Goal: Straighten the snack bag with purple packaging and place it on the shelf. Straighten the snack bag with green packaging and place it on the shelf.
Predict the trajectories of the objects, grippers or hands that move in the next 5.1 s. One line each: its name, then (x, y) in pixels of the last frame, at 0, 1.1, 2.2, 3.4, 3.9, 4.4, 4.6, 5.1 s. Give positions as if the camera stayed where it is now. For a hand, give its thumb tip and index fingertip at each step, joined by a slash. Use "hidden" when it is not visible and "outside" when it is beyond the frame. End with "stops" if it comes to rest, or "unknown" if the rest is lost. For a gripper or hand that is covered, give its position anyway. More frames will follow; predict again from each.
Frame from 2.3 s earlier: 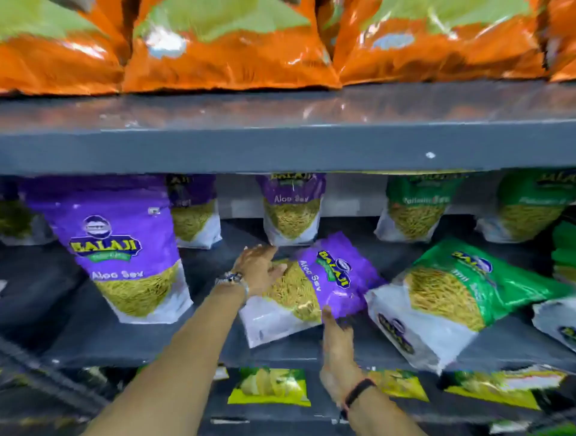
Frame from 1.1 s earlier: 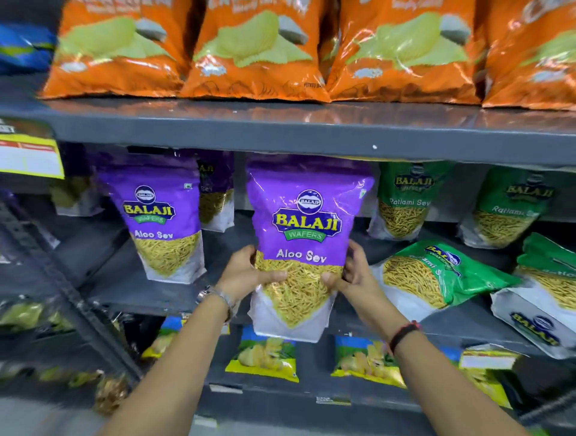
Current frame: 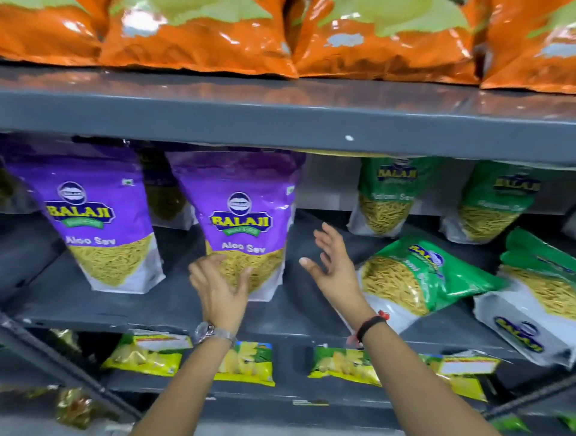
green Balaji Ratlami Sev bag: (412, 284) (415, 285) (380, 238) (387, 234) stops
green Balaji Ratlami Sev bag: (535, 295) (535, 295) (535, 295) (520, 303) (548, 280) (542, 265) (521, 246) (503, 251)
left hand: (255, 259)/(225, 258) (377, 325)/(379, 312) (369, 287)/(343, 261) (529, 296)/(524, 297) (563, 341)/(544, 303) (542, 318)/(538, 285) (531, 291)/(513, 260) (499, 316)/(459, 268)
right hand: (299, 261)/(319, 225) (421, 322)/(437, 295) (387, 275)/(399, 245) (568, 307)/(561, 310) outside outside (560, 280)/(565, 249) (532, 324)/(537, 276)

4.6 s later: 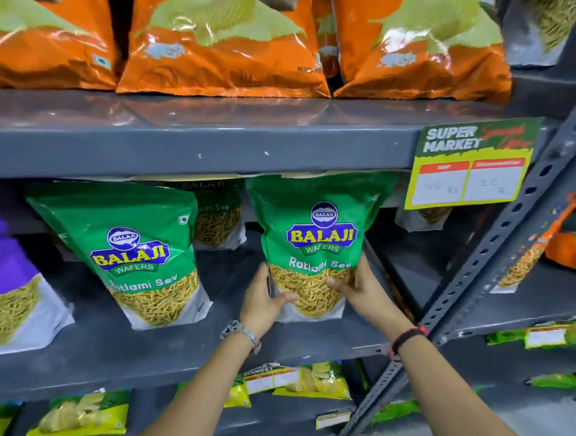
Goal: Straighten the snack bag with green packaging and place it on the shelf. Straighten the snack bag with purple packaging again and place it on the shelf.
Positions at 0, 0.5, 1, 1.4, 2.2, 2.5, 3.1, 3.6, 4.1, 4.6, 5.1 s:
green Balaji Ratlami Sev bag: (133, 257) (133, 257) (133, 257) (133, 257) (133, 257) (133, 257) (162, 254) (201, 257) stops
green Balaji Ratlami Sev bag: (317, 246) (317, 251) (355, 252) stops
left hand: (299, 296)/(288, 265) (293, 323)/(272, 275) (320, 316)/(300, 285) (315, 317)/(299, 293) (313, 315)/(296, 288) (236, 319)/(219, 303) (162, 326)/(153, 304) (188, 327)/(173, 303) (188, 331)/(172, 307) (182, 329)/(161, 297) outside
right hand: (325, 280)/(336, 247) (329, 324)/(345, 273) (351, 320)/(363, 286) (348, 319)/(361, 292) (346, 321)/(363, 290) (314, 336)/(321, 324) (195, 324)/(213, 289) (225, 328)/(242, 297) (228, 328)/(243, 303) (224, 330)/(255, 288) (68, 350)/(94, 308)

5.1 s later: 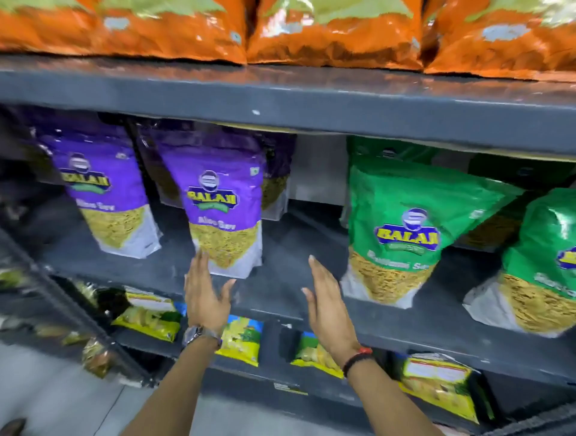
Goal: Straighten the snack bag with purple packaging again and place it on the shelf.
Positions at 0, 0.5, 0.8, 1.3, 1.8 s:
purple Balaji Aloo Sev bag: (218, 209) (228, 211) (240, 213) stops
left hand: (238, 272)/(206, 253) (215, 272)/(207, 247) (224, 273)/(211, 251) (219, 273)/(210, 256) (219, 273)/(210, 257)
right hand: (300, 285)/(307, 257) (224, 276)/(255, 251) (241, 277)/(261, 258) stops

